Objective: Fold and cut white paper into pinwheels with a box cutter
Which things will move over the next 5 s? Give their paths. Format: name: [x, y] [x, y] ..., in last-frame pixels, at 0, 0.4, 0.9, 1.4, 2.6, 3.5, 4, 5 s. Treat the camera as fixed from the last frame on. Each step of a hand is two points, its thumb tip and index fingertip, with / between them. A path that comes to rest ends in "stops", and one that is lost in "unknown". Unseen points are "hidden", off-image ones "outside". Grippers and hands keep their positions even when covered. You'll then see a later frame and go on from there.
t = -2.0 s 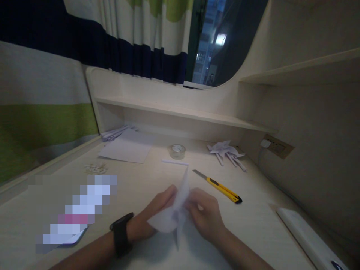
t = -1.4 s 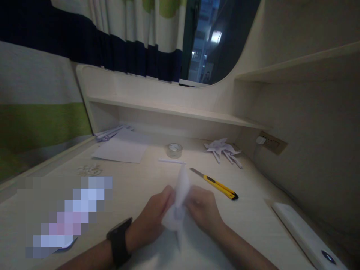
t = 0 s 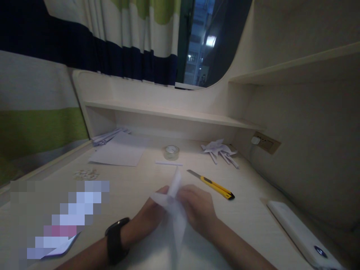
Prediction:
white paper pinwheel: [173, 204] [186, 188] [213, 167] [211, 167] [190, 186] [186, 192] [190, 186] [189, 191]
rolled white paper stick: [169, 164] [169, 164] [170, 170] [171, 177] [166, 205] [168, 216] [169, 217] [172, 219]
left hand: [175, 197]/[173, 203] [172, 177]/[175, 187] [181, 165]/[181, 168] [181, 158]/[183, 162] [180, 183]/[185, 183] [185, 188]/[189, 184] [181, 188]/[186, 184] [183, 191]/[188, 188]
right hand: [183, 198]/[174, 199] [193, 184]/[189, 186] [209, 169]/[208, 164] [207, 171]/[205, 166] [192, 184]/[189, 182] [191, 186]/[189, 188] [192, 189]/[189, 191] [194, 192]/[191, 195]

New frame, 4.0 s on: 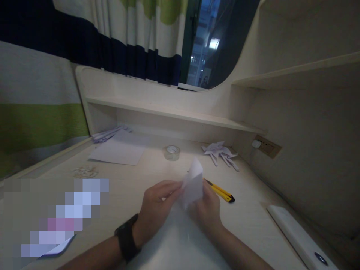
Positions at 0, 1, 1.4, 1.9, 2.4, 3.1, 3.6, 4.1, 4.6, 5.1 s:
white paper pinwheel: [192, 187] [190, 192] [188, 192] [187, 196] [183, 194] [183, 196] [181, 199] [180, 200] [189, 194] [188, 195]
rolled white paper stick: [170, 218] [172, 220] [166, 220] [166, 225] [175, 237] [170, 238] [169, 241] [169, 241] [177, 238] [186, 240]
left hand: [182, 190]/[187, 185] [184, 192]/[189, 189] [178, 189]/[182, 193] [180, 195]/[183, 196] [180, 195]/[182, 195] [179, 195]/[179, 199] [176, 198]/[179, 202] [184, 195]/[183, 201] [180, 191]/[182, 200] [181, 193]/[181, 201]
right hand: [193, 191]/[190, 192] [195, 193]/[192, 197] [194, 192]/[192, 198] [194, 196]/[191, 203] [192, 193]/[190, 199] [191, 196]/[188, 202] [189, 197]/[187, 203] [191, 201]/[185, 200] [194, 192]/[191, 197] [190, 197]/[189, 202]

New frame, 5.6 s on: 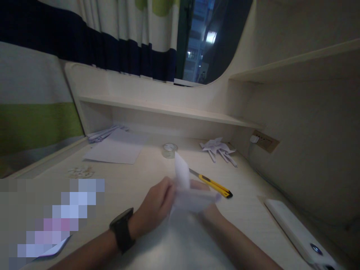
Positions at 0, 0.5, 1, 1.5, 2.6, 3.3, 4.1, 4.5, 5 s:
white paper pinwheel: [183, 189] [187, 191] [187, 191] [183, 190] [178, 199] [173, 194] [177, 190] [187, 184] [190, 185]
rolled white paper stick: [201, 196] [184, 165] [196, 169] [195, 196] [166, 243] [156, 225] [147, 207] [168, 205] [172, 213]
left hand: [175, 187]/[172, 196] [177, 189]/[174, 200] [177, 187]/[172, 199] [174, 183]/[172, 194] [178, 198]/[177, 195] unknown
right hand: [184, 190]/[182, 195] [187, 194]/[186, 201] [184, 200]/[183, 202] [186, 188]/[183, 190] [186, 197]/[180, 194] [182, 189]/[182, 183] [187, 183]/[186, 181] [192, 186]/[188, 187] [192, 189]/[188, 193]

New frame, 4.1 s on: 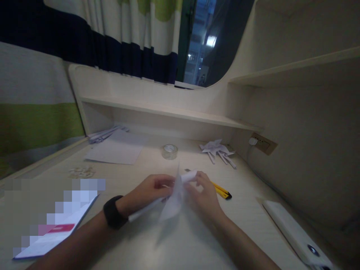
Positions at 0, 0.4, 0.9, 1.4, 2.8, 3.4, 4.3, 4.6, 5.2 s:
white paper pinwheel: [177, 191] [187, 185] [190, 186] [189, 191] [182, 192] [180, 191] [179, 188] [180, 189] [185, 184]
rolled white paper stick: [148, 208] [169, 206] [172, 213] [176, 221] hidden [164, 223] [162, 219] [167, 222] [167, 223]
right hand: [187, 184]/[187, 182] [192, 187]/[188, 188] [192, 190]/[188, 194] [190, 195]/[186, 200] [189, 189]/[184, 192] [186, 189]/[182, 188] [186, 187]/[185, 190] stops

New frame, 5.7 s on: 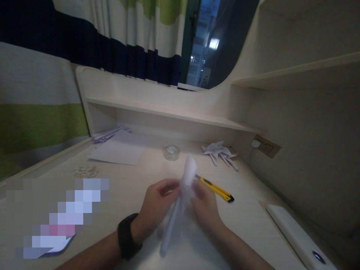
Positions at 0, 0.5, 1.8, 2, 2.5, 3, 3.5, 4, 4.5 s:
white paper pinwheel: [187, 186] [192, 182] [182, 163] [184, 165] [184, 164] [174, 153] [198, 143] [212, 149] hidden
rolled white paper stick: [170, 226] hidden [184, 202] [181, 198] [181, 196] [178, 179] [201, 161] hidden hidden
left hand: [182, 189]/[183, 184] [183, 190]/[186, 184] [186, 199]/[189, 188] [182, 194]/[182, 194] [185, 197]/[187, 193] [181, 183]/[181, 174] [182, 185]/[180, 175] [178, 193]/[180, 190] [176, 194]/[179, 191]
right hand: [187, 190]/[184, 188] [192, 184]/[190, 185] [189, 183]/[184, 196] [191, 183]/[190, 195] [181, 190]/[179, 202] [181, 189]/[180, 190] [201, 169]/[200, 172] [209, 161]/[212, 159] unknown

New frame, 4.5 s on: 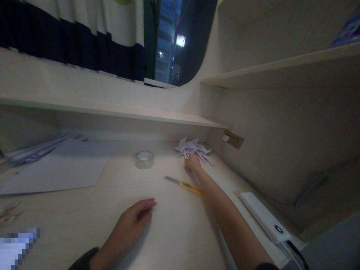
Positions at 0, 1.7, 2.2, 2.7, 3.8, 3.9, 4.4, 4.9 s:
yellow box cutter: [187, 187] [182, 185] [192, 180] [192, 181] [193, 181] [194, 182] [208, 195] [208, 195]
white paper sheet: [67, 167] [67, 167] [62, 168] [74, 164] [91, 158] [94, 164] [134, 224] [155, 191]

